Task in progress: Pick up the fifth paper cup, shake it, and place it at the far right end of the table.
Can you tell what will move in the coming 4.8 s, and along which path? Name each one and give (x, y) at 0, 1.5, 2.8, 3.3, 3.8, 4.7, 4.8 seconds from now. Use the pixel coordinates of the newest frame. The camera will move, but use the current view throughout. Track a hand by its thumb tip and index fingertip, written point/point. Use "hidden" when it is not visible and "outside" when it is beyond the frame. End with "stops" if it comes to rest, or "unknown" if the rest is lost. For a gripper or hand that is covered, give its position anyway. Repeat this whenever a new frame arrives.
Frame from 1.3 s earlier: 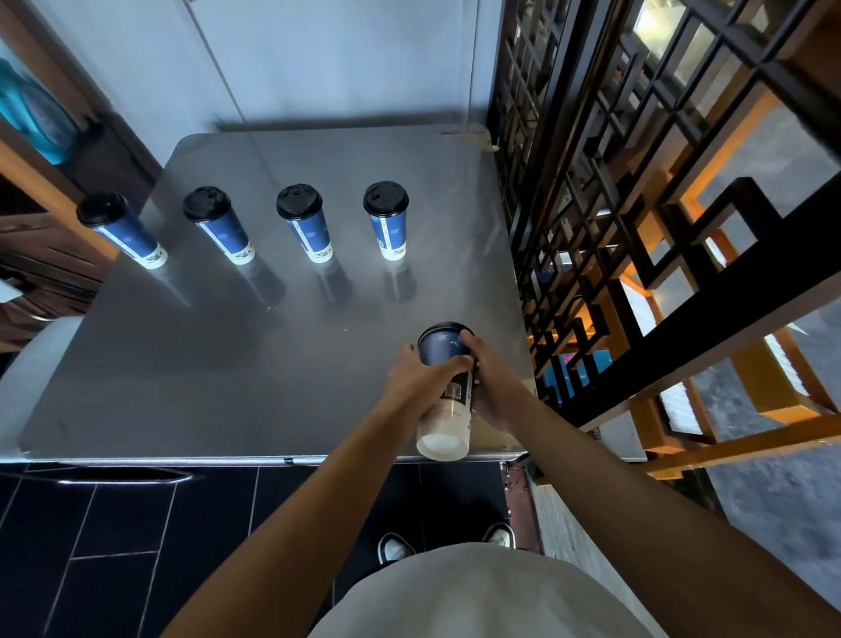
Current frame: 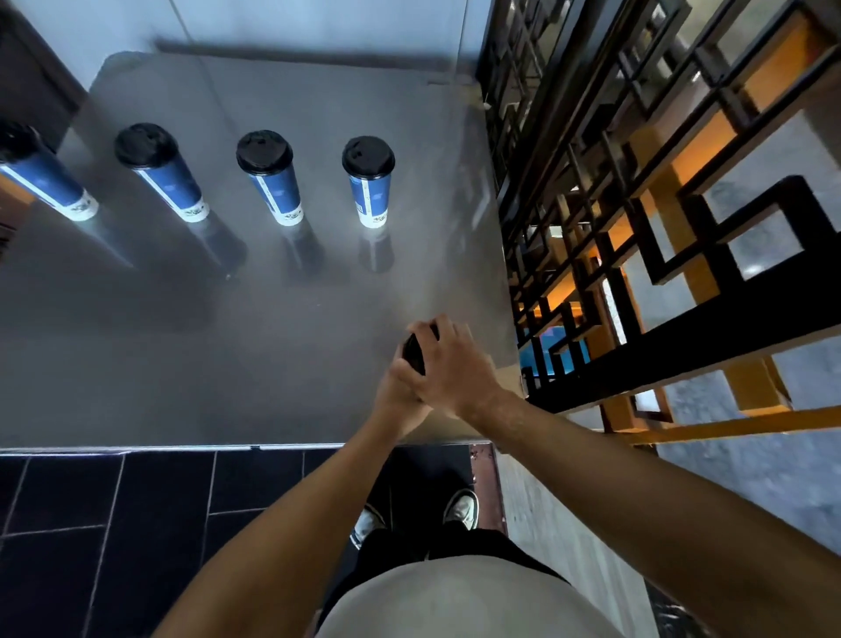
blue paper cup with black lid: (420, 363) (424, 388) (438, 357) (440, 356) (434, 341) stops
left hand: (453, 374)/(434, 347) (449, 366)/(409, 319) (430, 310)/(416, 316) (446, 321)/(419, 310) (413, 314)/(417, 328) (412, 309)/(427, 351) (416, 301)/(428, 337)
right hand: (397, 359)/(416, 330) (434, 303)/(426, 315) (448, 317)/(426, 325) (449, 314)/(427, 324) (443, 311)/(420, 323) (456, 309)/(427, 327) (450, 308)/(423, 319)

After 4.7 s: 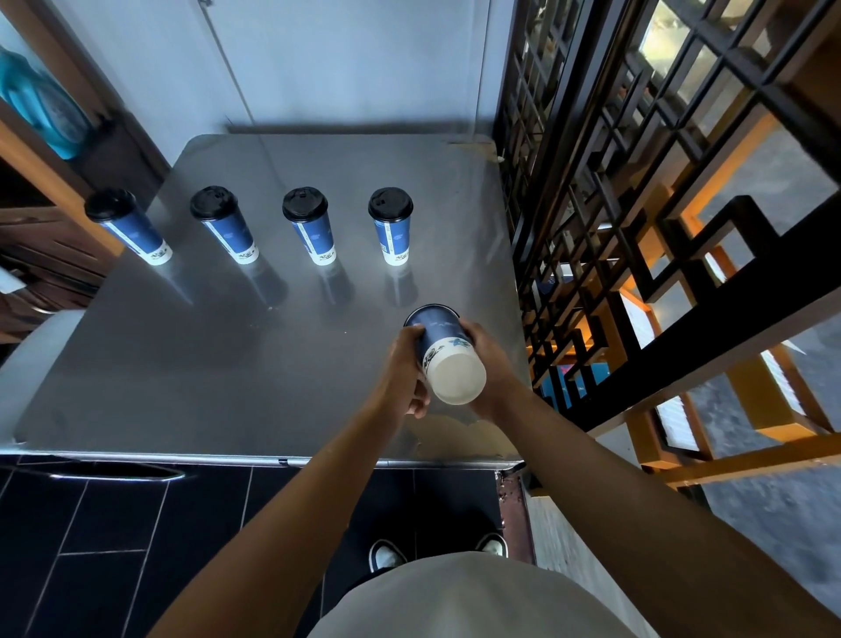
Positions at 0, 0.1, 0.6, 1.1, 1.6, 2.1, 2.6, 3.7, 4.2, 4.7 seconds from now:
blue paper cup with black lid: (445, 351) (443, 354) (435, 350) (432, 368) (433, 347) (427, 347) (424, 360) (421, 345) (428, 344) (429, 333)
left hand: (419, 325)/(435, 365) (422, 316)/(437, 353) (415, 325)/(440, 363) (430, 333)/(436, 348) (414, 328)/(433, 358) (414, 326)/(434, 346) (419, 323)/(444, 345) (406, 322)/(424, 340) (414, 322)/(427, 347) (413, 349)/(410, 321)
right hand: (459, 325)/(433, 341) (453, 324)/(431, 335) (455, 329)/(436, 338) (449, 326)/(436, 325) (457, 325)/(439, 330) (453, 322)/(437, 329) (443, 320)/(429, 324) (447, 321)/(430, 331) (449, 322)/(434, 330) (434, 356)/(445, 317)

